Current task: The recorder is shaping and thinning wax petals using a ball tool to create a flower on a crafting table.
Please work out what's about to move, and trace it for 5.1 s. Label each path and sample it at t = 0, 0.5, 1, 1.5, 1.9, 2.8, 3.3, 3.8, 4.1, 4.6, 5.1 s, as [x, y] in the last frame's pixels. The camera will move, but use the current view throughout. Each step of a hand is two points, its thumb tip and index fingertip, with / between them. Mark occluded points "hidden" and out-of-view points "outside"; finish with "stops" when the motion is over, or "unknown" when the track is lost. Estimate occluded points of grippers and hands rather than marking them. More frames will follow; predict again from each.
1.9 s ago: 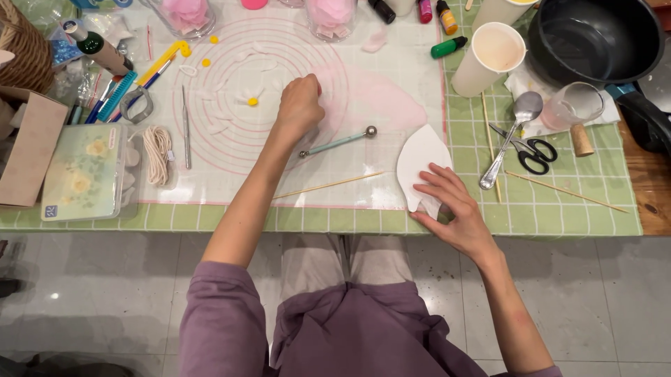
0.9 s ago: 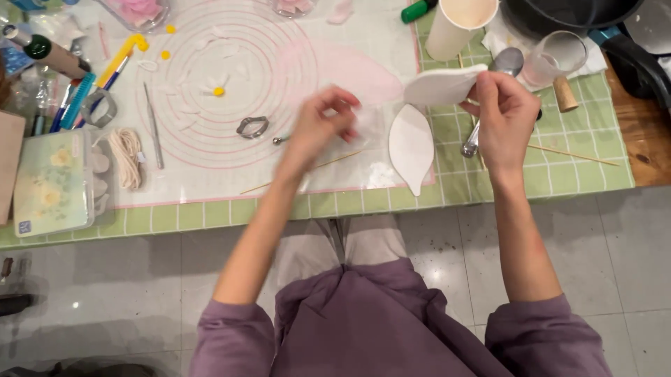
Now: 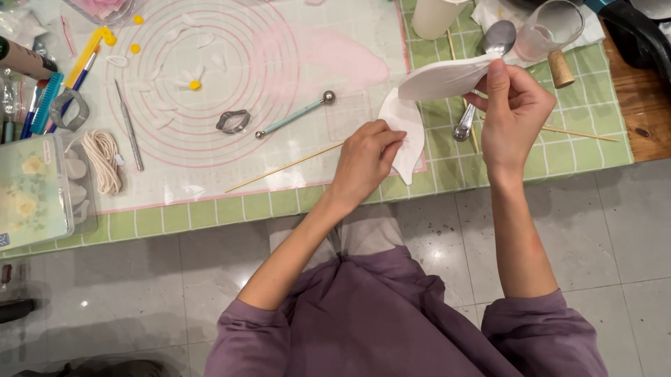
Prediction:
white leaf-shaped veiner mold, top half: [445, 79] [444, 78] [440, 80] [440, 89] [440, 97] [423, 114] [407, 131] stops
left hand: [396, 144]/[401, 135] [396, 162]/[409, 153] [393, 163]/[405, 155] [394, 165]/[404, 156] [401, 161]/[402, 157] [380, 114]/[388, 112] [386, 130]/[382, 111] [384, 134]/[380, 122] [383, 134]/[380, 126] [392, 156]/[393, 155] [408, 182]/[411, 174]
right hand: [498, 63]/[477, 69] [498, 62]/[477, 67] [493, 64]/[473, 72] [487, 81]/[471, 83] [483, 92]/[470, 91] [469, 121]/[460, 119] [420, 175]/[418, 159] [415, 187]/[414, 170] [416, 189]/[414, 172] [418, 187]/[414, 171] [437, 173]/[424, 166]

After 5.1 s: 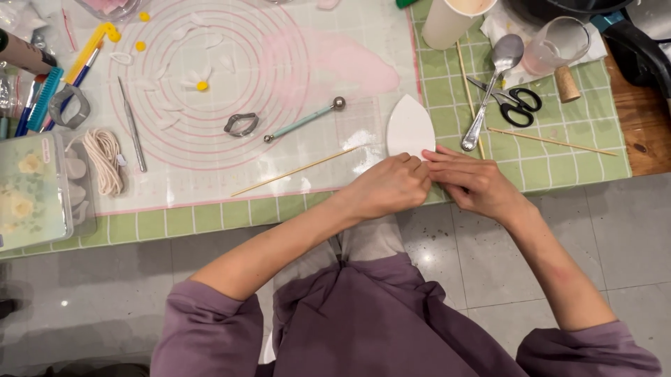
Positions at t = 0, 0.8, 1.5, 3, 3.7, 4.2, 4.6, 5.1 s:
white leaf-shaped veiner mold, top half: [411, 139] [412, 136] [413, 134] [416, 133] [416, 128] [417, 132] [416, 125] [416, 125]
white leaf-shaped veiner mold, bottom half: hidden hidden [415, 172] [422, 168] [420, 162] [421, 156] stops
left hand: [413, 187]/[416, 179] [408, 177]/[425, 161] [421, 190]/[420, 153] [412, 168]/[412, 156] [401, 152]/[406, 148] [397, 157]/[407, 145] [397, 151]/[407, 141] [398, 151]/[407, 144]
right hand: [442, 179]/[430, 172] [430, 181]/[430, 163] [435, 163]/[425, 153] [444, 161]/[432, 150] [437, 159]/[429, 147] [442, 155]/[425, 144] [443, 146]/[426, 136] [440, 147]/[430, 134]

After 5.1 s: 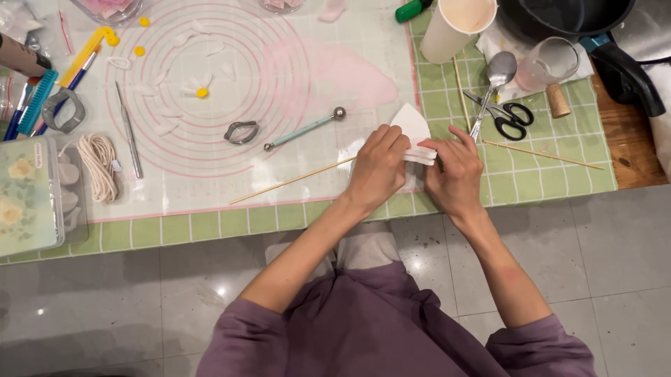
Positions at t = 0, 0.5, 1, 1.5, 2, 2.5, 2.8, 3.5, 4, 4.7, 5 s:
white leaf-shaped veiner mold, top half: [412, 134] [412, 139] [413, 139] [412, 134] [410, 135] [411, 131] [415, 131] [414, 146] [419, 124] [419, 120] [420, 118]
white leaf-shaped veiner mold, bottom half: [418, 161] hidden hidden hidden hidden hidden hidden hidden [419, 162] [432, 158] [430, 167]
left hand: [394, 159]/[403, 152] [393, 159]/[400, 153] [392, 157]/[402, 150] [402, 169]/[400, 149] [387, 158]/[398, 152] [395, 158]/[399, 154] [402, 160]/[403, 155] [398, 187]/[410, 145] [403, 142]/[415, 112] [415, 173]/[412, 155] [412, 160]/[408, 155]
right hand: [435, 155]/[425, 143] [431, 166]/[424, 143] [430, 161]/[418, 143] [426, 156]/[419, 143] [416, 169]/[410, 151] [424, 150]/[425, 133] [421, 152]/[423, 141] [428, 187]/[413, 175] [423, 185]/[411, 173] [423, 180]/[416, 171] [429, 188]/[420, 180]

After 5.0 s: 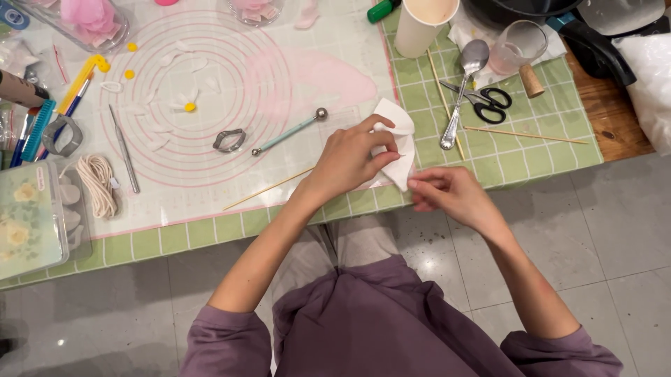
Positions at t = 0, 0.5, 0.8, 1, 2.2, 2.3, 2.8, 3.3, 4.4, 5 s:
white leaf-shaped veiner mold, top half: [395, 117] [392, 116] [392, 126] [394, 142] [377, 138] stops
small pale pink wax petal: [394, 157] [391, 155] [397, 171] [408, 194] [404, 155] [398, 162] [406, 171] [421, 164] stops
teal ball tool with metal ends: [289, 133] [289, 133] [289, 133] [289, 133] [329, 126] [371, 144] [388, 150] [388, 170] [383, 177] [384, 176]
left hand: [393, 158]/[389, 154] [385, 150]/[384, 152] [391, 169]/[392, 166] [401, 199]/[400, 188] [330, 144]/[328, 127] [377, 150]/[374, 125] [400, 160]/[395, 143] [385, 178]/[385, 167] [388, 182]/[382, 178] [386, 181]/[381, 180]
right hand: [414, 184]/[406, 178] [429, 165]/[425, 148] [436, 158]/[431, 143] [450, 153]/[434, 146] [458, 114]/[393, 98] [451, 114]/[375, 109] [454, 121]/[375, 109] [467, 122]/[412, 110] [468, 114]/[397, 100] [474, 114]/[404, 92]

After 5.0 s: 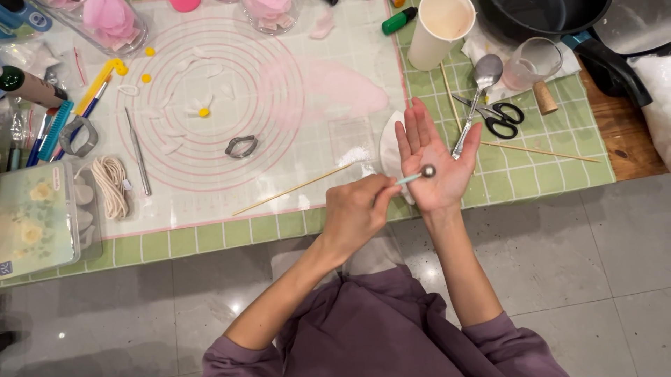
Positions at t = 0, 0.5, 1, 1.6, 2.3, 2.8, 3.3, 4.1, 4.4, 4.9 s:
small pale pink wax petal: [427, 172] [425, 163] [415, 154] [386, 164] [382, 166] [377, 163] [378, 166] [387, 146] [350, 83] [322, 22]
teal ball tool with metal ends: [394, 183] [391, 171] [356, 148] [333, 157] stops
left hand: [396, 188]/[390, 187] [392, 174]/[387, 174] [359, 149]/[356, 151] [381, 164]/[375, 157] [369, 166]/[374, 152] [367, 158]/[370, 155] [367, 156]/[370, 153] [379, 153]/[369, 153] [346, 83]/[336, 88] [313, 7]/[306, 6]
right hand: [484, 124]/[415, 101] [479, 125]/[418, 101] [419, 141]/[403, 120] [384, 165]/[377, 129] [383, 165]/[368, 168] [384, 164]/[369, 166] [384, 167]/[373, 161] [394, 150]/[393, 142] [398, 152]/[399, 136] [427, 158]/[422, 148]

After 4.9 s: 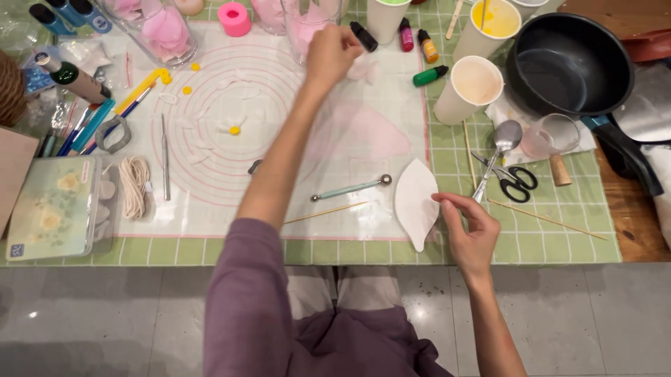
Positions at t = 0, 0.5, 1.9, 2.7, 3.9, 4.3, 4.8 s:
thin pink wax sheet: [354, 131] [354, 131] [354, 131] [354, 131] [352, 124] [344, 127] [340, 127]
left hand: [360, 47]/[353, 45] [286, 94]/[299, 84] [293, 80]/[295, 69] [302, 80]/[291, 57] [307, 77]/[316, 63] [328, 94]/[329, 71] [309, 88]/[318, 63]
right hand: [445, 204]/[442, 194] [445, 204]/[441, 196] [448, 203]/[443, 195] [449, 201]/[444, 192] [426, 156]/[427, 140] [348, 100]/[349, 81] [349, 104]/[356, 97]

